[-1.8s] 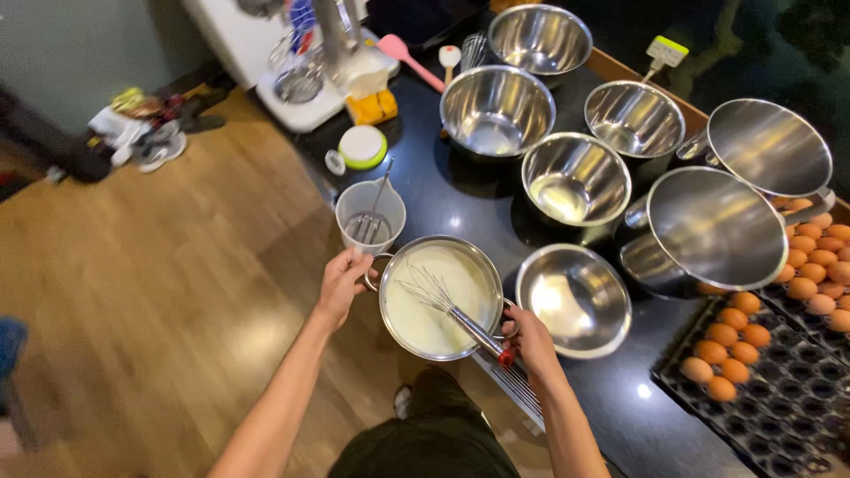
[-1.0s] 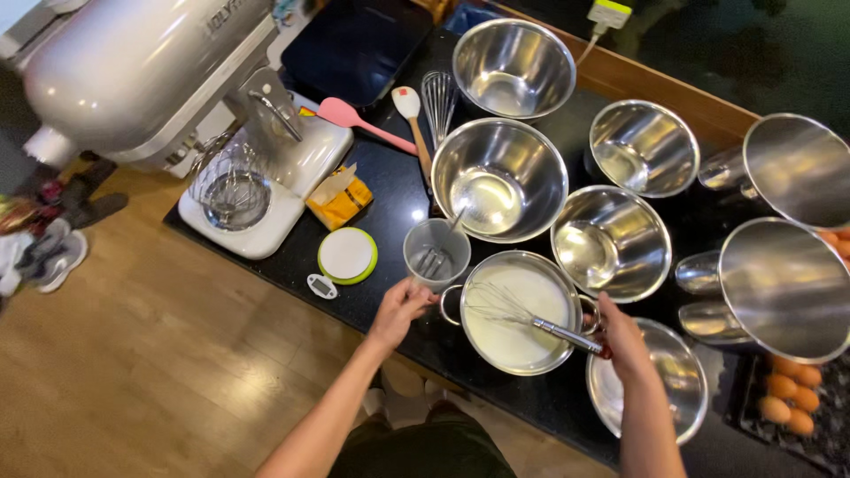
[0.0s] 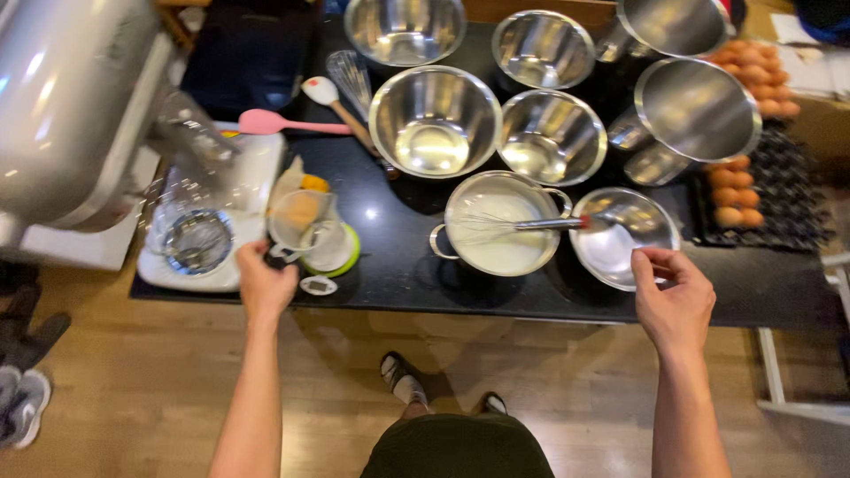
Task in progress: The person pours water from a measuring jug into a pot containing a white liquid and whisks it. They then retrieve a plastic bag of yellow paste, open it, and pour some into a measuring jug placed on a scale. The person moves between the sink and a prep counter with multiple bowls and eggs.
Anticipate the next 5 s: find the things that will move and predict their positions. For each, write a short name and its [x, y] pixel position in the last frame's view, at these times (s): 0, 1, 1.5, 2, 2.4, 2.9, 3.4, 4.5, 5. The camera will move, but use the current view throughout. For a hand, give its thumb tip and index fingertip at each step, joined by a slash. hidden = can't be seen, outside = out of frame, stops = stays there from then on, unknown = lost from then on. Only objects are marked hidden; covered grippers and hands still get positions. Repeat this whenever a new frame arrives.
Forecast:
left hand: [288, 265]/[264, 250] outside outside outside outside outside outside outside outside
right hand: [641, 255]/[645, 253] outside outside outside outside outside outside outside outside

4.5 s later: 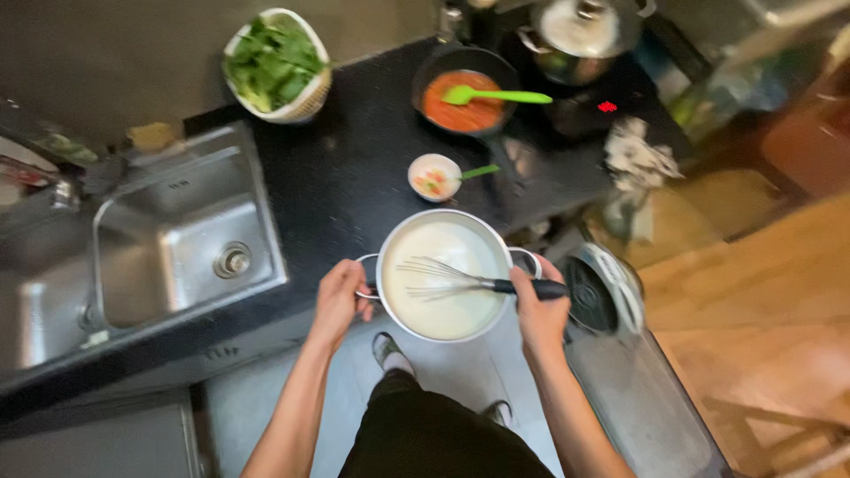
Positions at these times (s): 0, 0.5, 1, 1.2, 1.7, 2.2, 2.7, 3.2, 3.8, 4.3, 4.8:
tall steel pot of white liquid: [445, 275] [795, 447] outside outside outside outside outside outside outside outside outside
black-handled whisk: [485, 283] outside outside outside outside outside outside outside outside outside outside
left hand: [357, 265]/[365, 281] [697, 359]/[691, 380] outside outside outside outside outside outside outside outside outside
right hand: [515, 271]/[528, 258] outside outside outside outside outside outside outside outside outside outside

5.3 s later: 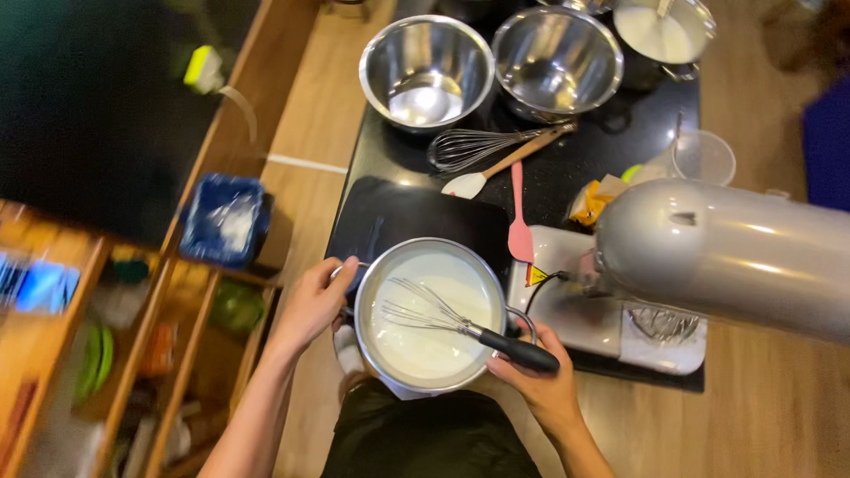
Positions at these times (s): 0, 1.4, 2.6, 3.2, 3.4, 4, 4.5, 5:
tall steel pot of white liquid: [430, 316] [435, 263] [474, 315] [411, 250] [419, 248] [422, 241] [421, 261] [421, 261]
black-handled whisk: [470, 329] [421, 283] [454, 341] [408, 276] [414, 274] [417, 280] stops
left hand: [354, 263]/[351, 290] [433, 163]/[436, 171] [475, 198]/[478, 212] [407, 151]/[407, 160] [417, 153]/[418, 161] [436, 138]/[437, 122] [710, 476]/[704, 458] outside
right hand: [493, 365]/[515, 325] [406, 326]/[429, 328] [440, 376]/[455, 394] [393, 305]/[418, 317] [395, 300]/[424, 315] [399, 342]/[437, 325] [673, 436]/[681, 423] outside

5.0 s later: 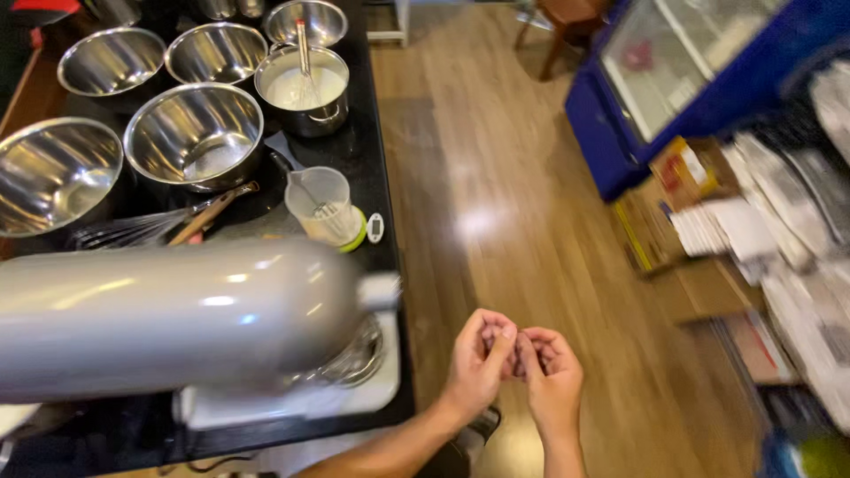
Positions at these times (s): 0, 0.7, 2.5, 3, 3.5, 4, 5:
small steel pot of white liquid: [303, 89] [303, 89] [303, 89] [303, 89] [303, 89] [303, 89] [266, 80]
red-tipped whisk: [304, 60] [304, 60] [304, 55] outside outside outside outside
white wooden-handled spatula and steel whisk: [179, 226] [179, 226] [161, 101] [154, 62] outside outside outside
large steel mixing bowl: [194, 135] [194, 135] [194, 135] [194, 135] [194, 135] [202, 138] [139, 27]
left hand: [511, 330]/[511, 332] [483, 104]/[478, 111] [209, 211]/[208, 234] [215, 231]/[229, 259] [220, 220]/[238, 246] [245, 147]/[241, 154] [248, 47]/[246, 52]
right hand: [522, 347]/[522, 339] [576, 175]/[572, 177] [320, 67]/[318, 69] [286, 15]/[292, 23] outside/[276, 6] [334, 30]/[340, 39] [300, 87]/[289, 90]

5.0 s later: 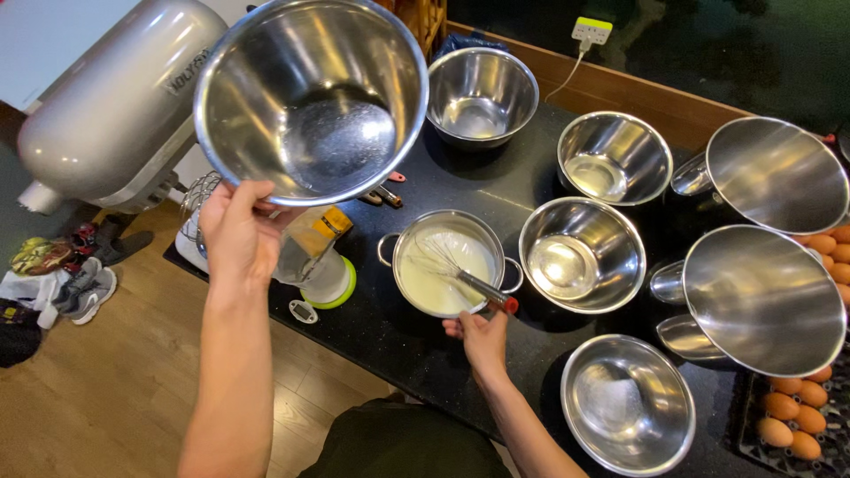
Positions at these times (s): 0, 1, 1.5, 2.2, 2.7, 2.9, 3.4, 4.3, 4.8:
small steel pot of white liquid: [449, 263] [408, 221] [374, 216] [372, 213] [372, 213] [372, 213] [372, 213] [372, 213] [344, 205]
large steel mixing bowl: [312, 101] [285, 112] [280, 112] [355, 122] [504, 165] [508, 171] [488, 189] stops
medium steel mixing bowl: [582, 255] [582, 255] [582, 255] [582, 255] [580, 262] [578, 270] stops
left hand: [266, 183]/[261, 179] [241, 196]/[237, 195] [236, 200]/[228, 202] [310, 195]/[304, 190] [467, 204]/[463, 203] [475, 215]/[469, 217] [467, 229]/[460, 230] [354, 329]/[347, 331] [337, 306]/[290, 287]
right hand: [465, 310]/[480, 301] [420, 266]/[439, 258] [382, 259]/[400, 250] [428, 272]/[436, 266] [573, 306]/[557, 300] [576, 317]/[565, 316] [568, 323]/[557, 316] [450, 286]/[442, 278] [433, 237]/[419, 234]

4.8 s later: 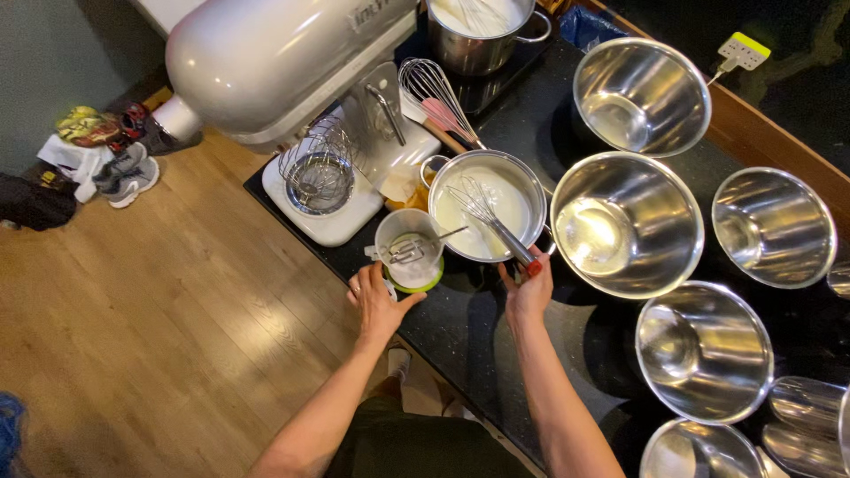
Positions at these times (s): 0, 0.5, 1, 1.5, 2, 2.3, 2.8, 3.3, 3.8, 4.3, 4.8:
clear plastic measuring jug: [408, 244] [394, 239] [401, 273] [487, 330] [520, 345] [519, 343] [520, 355] [520, 355] [520, 355] [520, 355] hidden
metal beater attachment: [418, 247] [418, 247] [418, 247] [495, 337] [558, 408] [659, 397] [579, 390] [579, 390] [579, 390] [579, 390] hidden
green and white kitchen scale: [413, 272] [399, 270] [407, 296] [479, 347] [501, 364] [504, 367] [507, 369] [507, 369] [507, 369] [507, 369] hidden
left hand: [423, 296]/[380, 262] [409, 292]/[371, 268] [407, 321]/[381, 296] [480, 376]/[465, 339] [519, 397]/[488, 351] [515, 399]/[483, 348] outside/[362, 458] outside outside outside outside
right hand: [547, 255]/[529, 245] [529, 266]/[511, 259] [465, 294]/[461, 284] [528, 327]/[532, 322] [607, 395]/[589, 384] [684, 475]/[675, 448] [546, 401]/[547, 395] [491, 442]/[488, 426] outside/[489, 476] outside outside

